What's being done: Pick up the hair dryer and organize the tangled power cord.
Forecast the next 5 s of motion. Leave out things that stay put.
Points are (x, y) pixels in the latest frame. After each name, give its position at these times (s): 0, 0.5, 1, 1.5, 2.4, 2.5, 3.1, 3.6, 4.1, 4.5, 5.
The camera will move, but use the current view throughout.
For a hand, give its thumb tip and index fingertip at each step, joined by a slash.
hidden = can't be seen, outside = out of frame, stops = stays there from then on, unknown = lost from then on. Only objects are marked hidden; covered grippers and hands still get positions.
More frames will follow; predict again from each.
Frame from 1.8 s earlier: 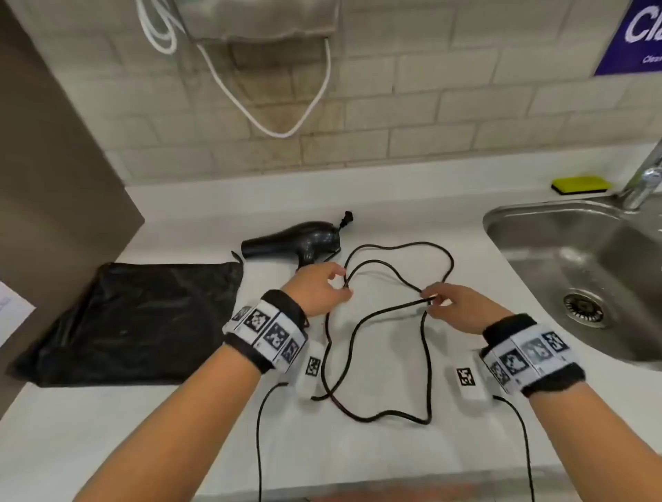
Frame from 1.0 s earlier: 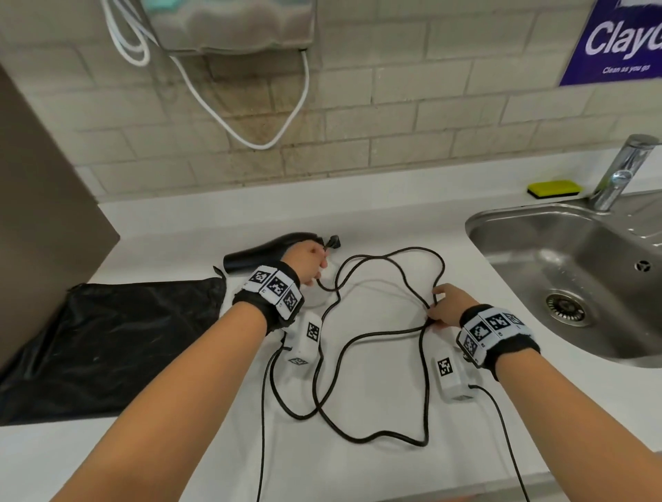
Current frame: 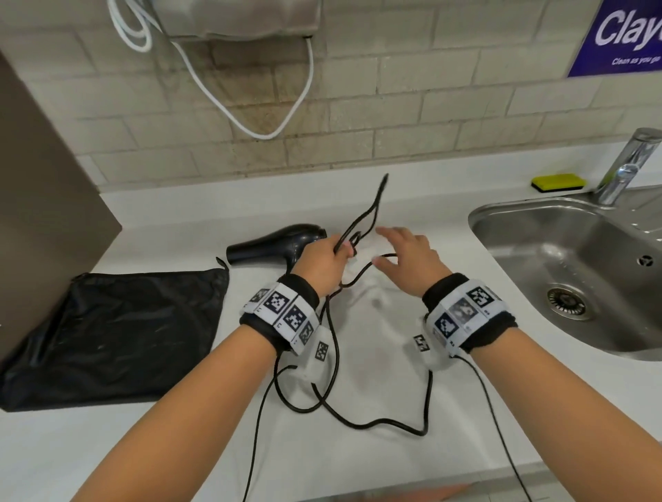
left hand: (345, 237)/(351, 253) (313, 219)/(315, 254) (324, 229)/(337, 253) (311, 238)/(322, 240) (274, 163)/(283, 179) (267, 145)/(276, 161) (265, 154)/(272, 166) (329, 239)/(320, 245) (338, 206)/(336, 217) (337, 178)/(337, 190) (361, 164)/(362, 166)
right hand: (374, 254)/(376, 230) (424, 242)/(417, 247) (409, 249)/(392, 247) (379, 287)/(365, 294) (406, 292)/(404, 298) (408, 306)/(415, 307) (351, 268)/(344, 272) (343, 200)/(334, 198) (365, 240)/(358, 224) (412, 204)/(402, 201) (408, 216)/(401, 212)

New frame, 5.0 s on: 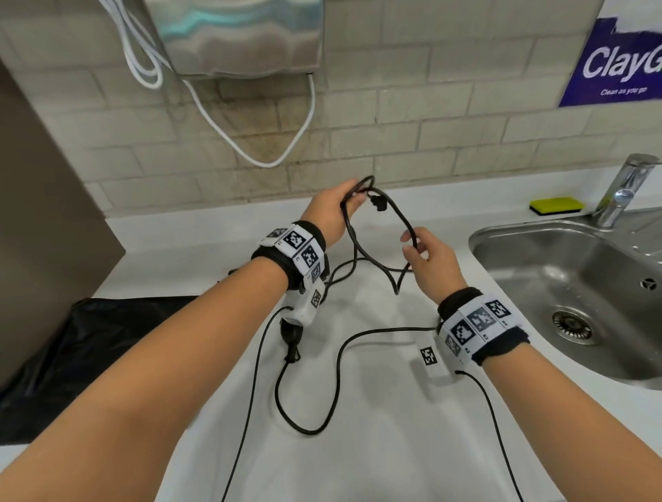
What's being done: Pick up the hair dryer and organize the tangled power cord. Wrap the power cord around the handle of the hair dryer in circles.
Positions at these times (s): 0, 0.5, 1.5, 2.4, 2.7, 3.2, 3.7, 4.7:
black corded hair dryer: (323, 271) (323, 271) (287, 275) (287, 296) (286, 340) (285, 350) (289, 341) (295, 349)
left hand: (362, 192)/(362, 194) (330, 273)/(330, 286) (268, 348)/(304, 336) (291, 240)/(302, 238) (297, 254)/(301, 259) (317, 241)/(323, 233) (281, 191)/(308, 199) (270, 197)/(289, 196)
right hand: (409, 242)/(401, 238) (431, 289)/(436, 285) (349, 382)/(328, 371) (355, 264)/(348, 264) (316, 283)/(307, 280) (292, 302)/(280, 293) (349, 259)/(364, 265) (354, 280)/(354, 289)

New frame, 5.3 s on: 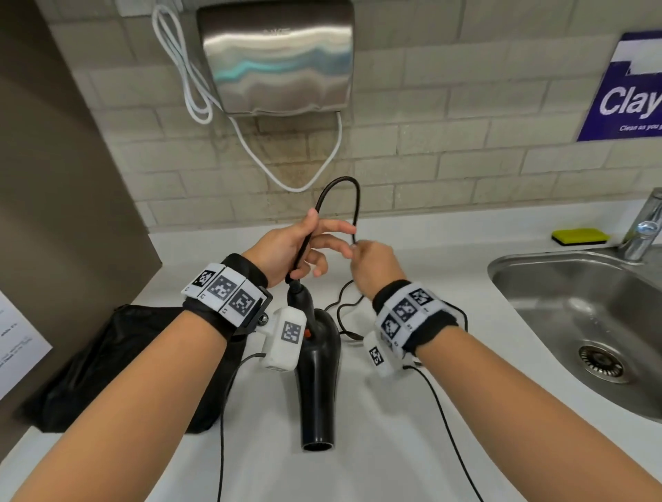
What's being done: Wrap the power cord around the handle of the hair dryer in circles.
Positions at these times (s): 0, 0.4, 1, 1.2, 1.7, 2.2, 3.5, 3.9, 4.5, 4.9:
left hand: (316, 208)/(357, 232) (306, 205)/(339, 199) (320, 206)/(348, 265) (312, 203)/(338, 274) (324, 232)/(333, 260) (331, 213)/(333, 267) (315, 231)/(327, 246) (318, 215)/(329, 254) (284, 213)/(304, 217) (310, 213)/(319, 218)
right hand: (353, 245)/(347, 255) (329, 311)/(320, 302) (329, 225)/(322, 231) (332, 214)/(320, 218) (336, 236)/(319, 232) (324, 242)/(329, 260) (333, 236)/(319, 228) (349, 229)/(340, 245) (381, 273)/(394, 296) (336, 300)/(338, 304)

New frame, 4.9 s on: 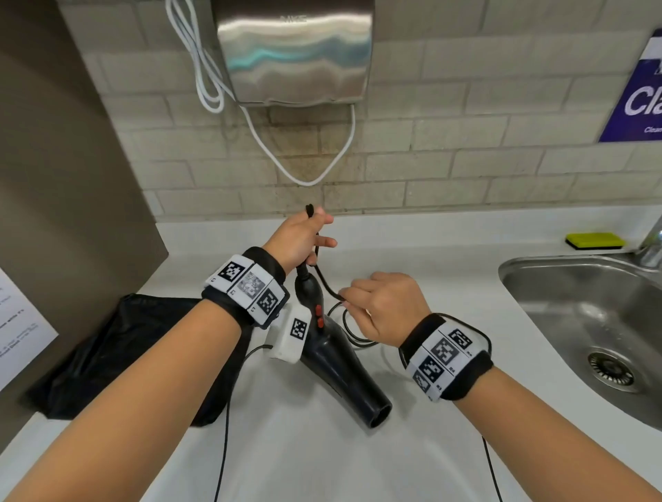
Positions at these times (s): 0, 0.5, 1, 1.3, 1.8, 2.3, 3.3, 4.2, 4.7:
left hand: (323, 207)/(330, 213) (340, 205)/(353, 249) (339, 223)/(350, 251) (330, 217)/(357, 245) (337, 203)/(342, 245) (346, 218)/(338, 254) (324, 209)/(335, 215) (330, 214)/(331, 259) (329, 214)/(333, 244)
right hand: (347, 298)/(347, 302) (334, 219)/(334, 233) (345, 227)/(352, 255) (362, 224)/(360, 254) (344, 212)/(347, 245) (332, 209)/(336, 251) (335, 301)/(333, 298) (330, 238)/(320, 231) (341, 214)/(345, 236)

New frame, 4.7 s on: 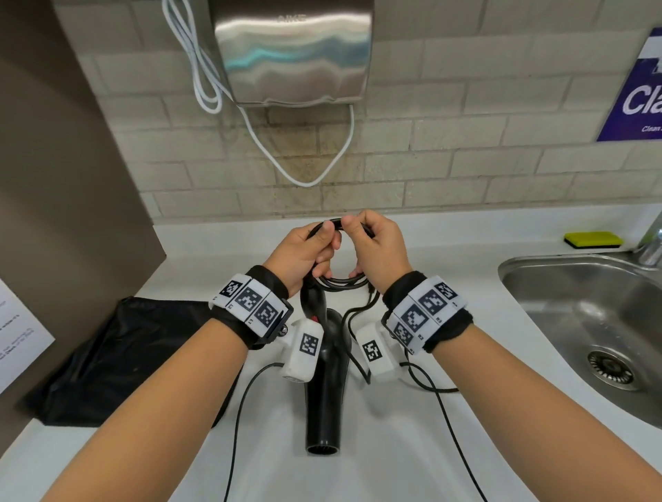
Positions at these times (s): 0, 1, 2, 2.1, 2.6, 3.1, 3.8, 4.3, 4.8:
black corded hair dryer: (329, 350) (332, 356) (316, 343) (315, 343) (318, 339) (320, 341) stops
left hand: (330, 215)/(334, 246) (320, 209)/(325, 241) (319, 208)/(317, 240) (320, 208)/(316, 240) (320, 210)/(316, 238) (312, 207)/(310, 238) (311, 205)/(320, 234) (323, 207)/(329, 237) (327, 210)/(319, 243)
right hand: (341, 216)/(345, 238) (357, 234)/(346, 241) (357, 348)/(348, 338) (361, 328)/(352, 316) (390, 260)/(390, 248) (431, 239)/(418, 241) (414, 253)/(402, 251) (370, 256)/(357, 248) (331, 258)/(347, 235)

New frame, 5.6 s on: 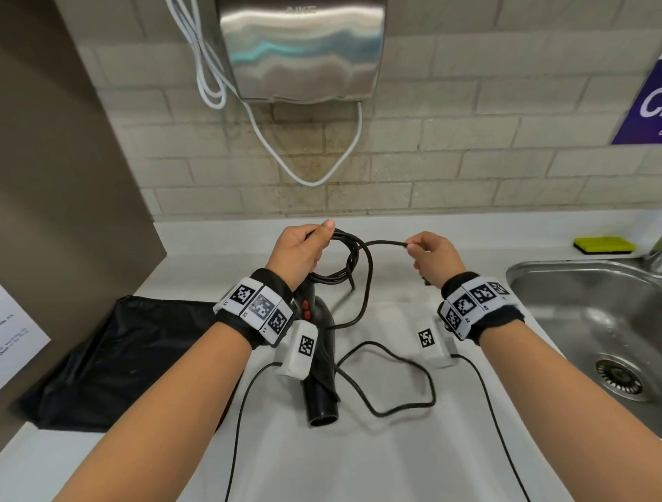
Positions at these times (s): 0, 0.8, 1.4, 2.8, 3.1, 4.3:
black corded hair dryer: (321, 344) (317, 343) (318, 342) (316, 344) (311, 343) (307, 340)
left hand: (329, 220)/(316, 247) (308, 216)/(301, 245) (312, 216)/(305, 244) (302, 216)/(296, 245) (295, 217)/(287, 245) (285, 214)/(276, 243)
right hand: (410, 244)/(405, 247) (324, 290)/(309, 258) (324, 281)/(319, 275) (338, 297)/(315, 269) (364, 265)/(353, 269) (402, 282)/(401, 287)

